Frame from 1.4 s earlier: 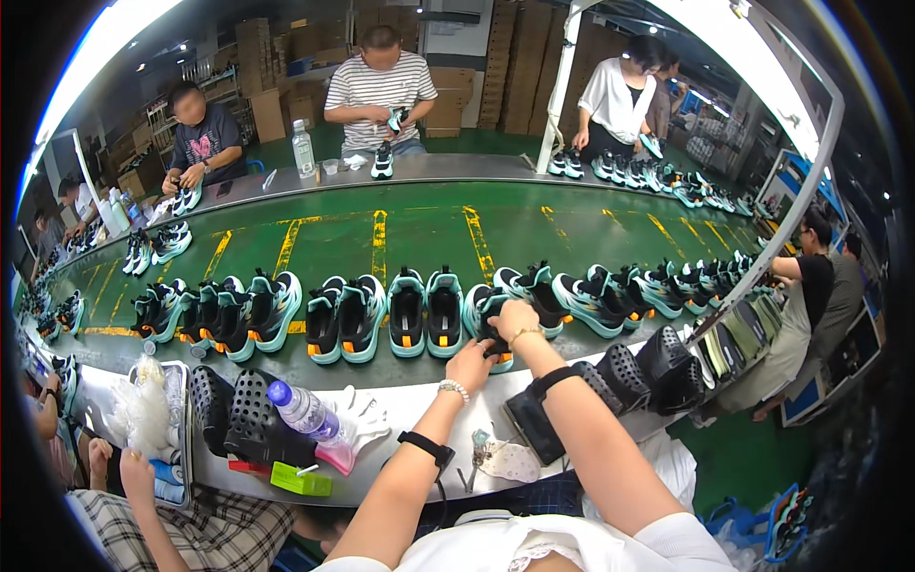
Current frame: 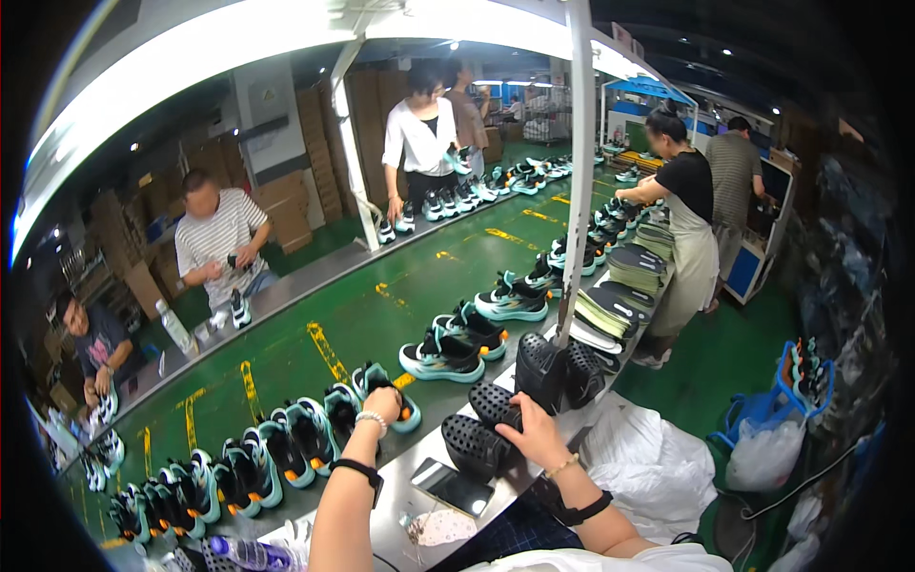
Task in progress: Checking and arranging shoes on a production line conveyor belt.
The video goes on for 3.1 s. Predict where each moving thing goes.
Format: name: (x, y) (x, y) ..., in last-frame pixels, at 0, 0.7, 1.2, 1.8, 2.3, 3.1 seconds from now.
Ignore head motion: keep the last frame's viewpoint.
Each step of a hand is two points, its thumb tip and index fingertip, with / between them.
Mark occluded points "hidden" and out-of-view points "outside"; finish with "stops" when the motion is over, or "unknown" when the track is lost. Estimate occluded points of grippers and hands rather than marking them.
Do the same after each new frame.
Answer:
black perforated shoe insert: (496, 406) (496, 408) (495, 404) (442, 386) (375, 431) hidden
black and mint sneaker: (386, 398) (376, 410) (372, 416) (366, 420) (362, 423) (358, 416)
left hand: (388, 406)/(388, 407) (382, 407)/(373, 399) (380, 420)/(378, 421) (377, 417)/(369, 405) (374, 453)/(365, 436) (365, 447)/(350, 433)
right hand: (494, 428)/(509, 405) (502, 429)/(520, 400) (505, 428)/(521, 397) (452, 411)/(466, 384) (365, 430)/(375, 417) (349, 426)/(352, 417)

